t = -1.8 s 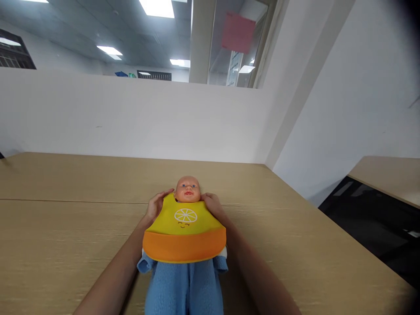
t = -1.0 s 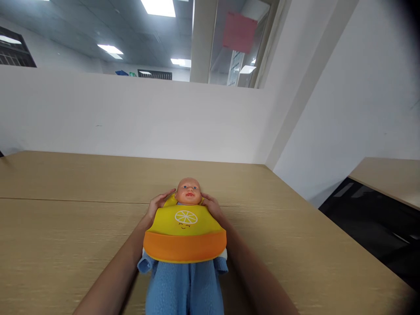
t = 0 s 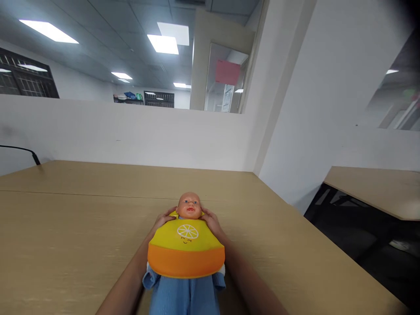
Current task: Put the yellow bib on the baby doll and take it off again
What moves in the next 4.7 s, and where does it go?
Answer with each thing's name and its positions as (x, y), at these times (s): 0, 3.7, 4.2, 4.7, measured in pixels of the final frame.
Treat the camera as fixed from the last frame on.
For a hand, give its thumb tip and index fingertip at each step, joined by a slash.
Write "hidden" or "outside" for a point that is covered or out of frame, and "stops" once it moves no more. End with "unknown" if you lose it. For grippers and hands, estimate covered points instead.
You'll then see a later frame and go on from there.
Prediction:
yellow and orange bib: (186, 245) (183, 260) (183, 259) (183, 255)
left hand: (176, 218)/(179, 207) (179, 217)/(179, 212) (178, 217)/(177, 212) (169, 210)/(166, 207)

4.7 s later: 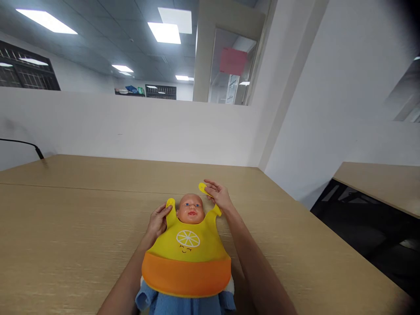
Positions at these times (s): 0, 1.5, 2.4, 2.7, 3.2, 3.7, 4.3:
yellow and orange bib: (187, 252) (207, 231) (254, 227) (254, 242) stops
left hand: (172, 206)/(169, 202) (168, 207)/(171, 204) (170, 209)/(172, 207) (171, 209)/(171, 207) (171, 209)/(171, 207) (171, 212)/(171, 209) (173, 215)/(174, 213)
right hand: (205, 187)/(204, 183) (223, 165)/(228, 163) (263, 172)/(269, 169) (261, 201)/(263, 201) (270, 213)/(270, 210) (282, 226)/(279, 222) (276, 233)/(281, 227)

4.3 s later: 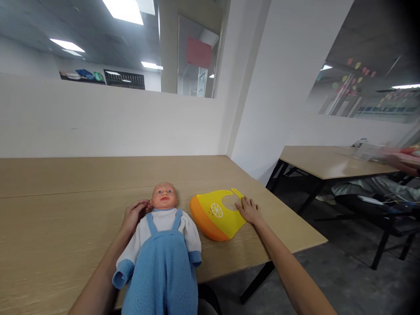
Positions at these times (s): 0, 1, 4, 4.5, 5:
baby doll in blue overalls: (162, 254) (162, 254) (168, 209) (165, 211) (165, 211)
left hand: (148, 203)/(148, 202) (130, 246)/(135, 238) unknown
right hand: (237, 203)/(242, 198) (237, 197)/(236, 196) (174, 164)/(166, 170) (181, 174)/(180, 178) (183, 247)/(178, 227)

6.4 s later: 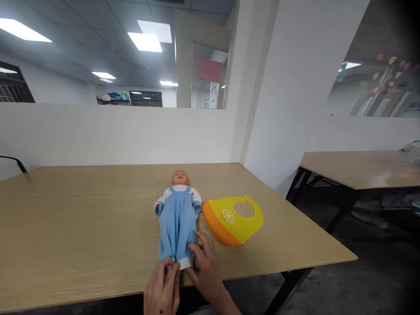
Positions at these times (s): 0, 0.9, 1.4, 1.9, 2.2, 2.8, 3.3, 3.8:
yellow and orange bib: (233, 220) (233, 220) (233, 220) (233, 220) (231, 220) (228, 217) (227, 240) (185, 230)
left hand: (173, 269)/(178, 263) (161, 266)/(160, 251) (149, 255)/(152, 242) (148, 249)/(152, 242) (148, 249)/(152, 243) (149, 249)/(154, 244) (159, 243)/(166, 238) (123, 216)/(148, 221)
right hand: (191, 264)/(187, 246) (196, 271)/(192, 270) (230, 248)/(229, 240) (273, 221)/(275, 222) (268, 224)/(267, 220) (243, 201)/(239, 198) (233, 187)/(224, 184) (207, 190)/(200, 189)

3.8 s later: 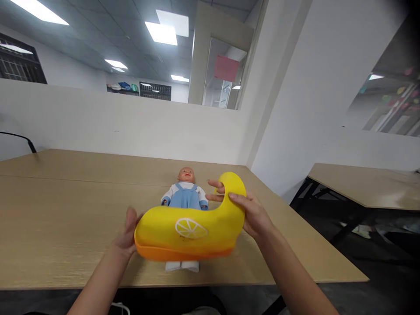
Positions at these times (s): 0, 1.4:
yellow and orange bib: (194, 229) (184, 196)
left hand: (136, 209)/(159, 217) (178, 177)/(178, 178)
right hand: (229, 193)/(220, 191) (197, 181)/(196, 180)

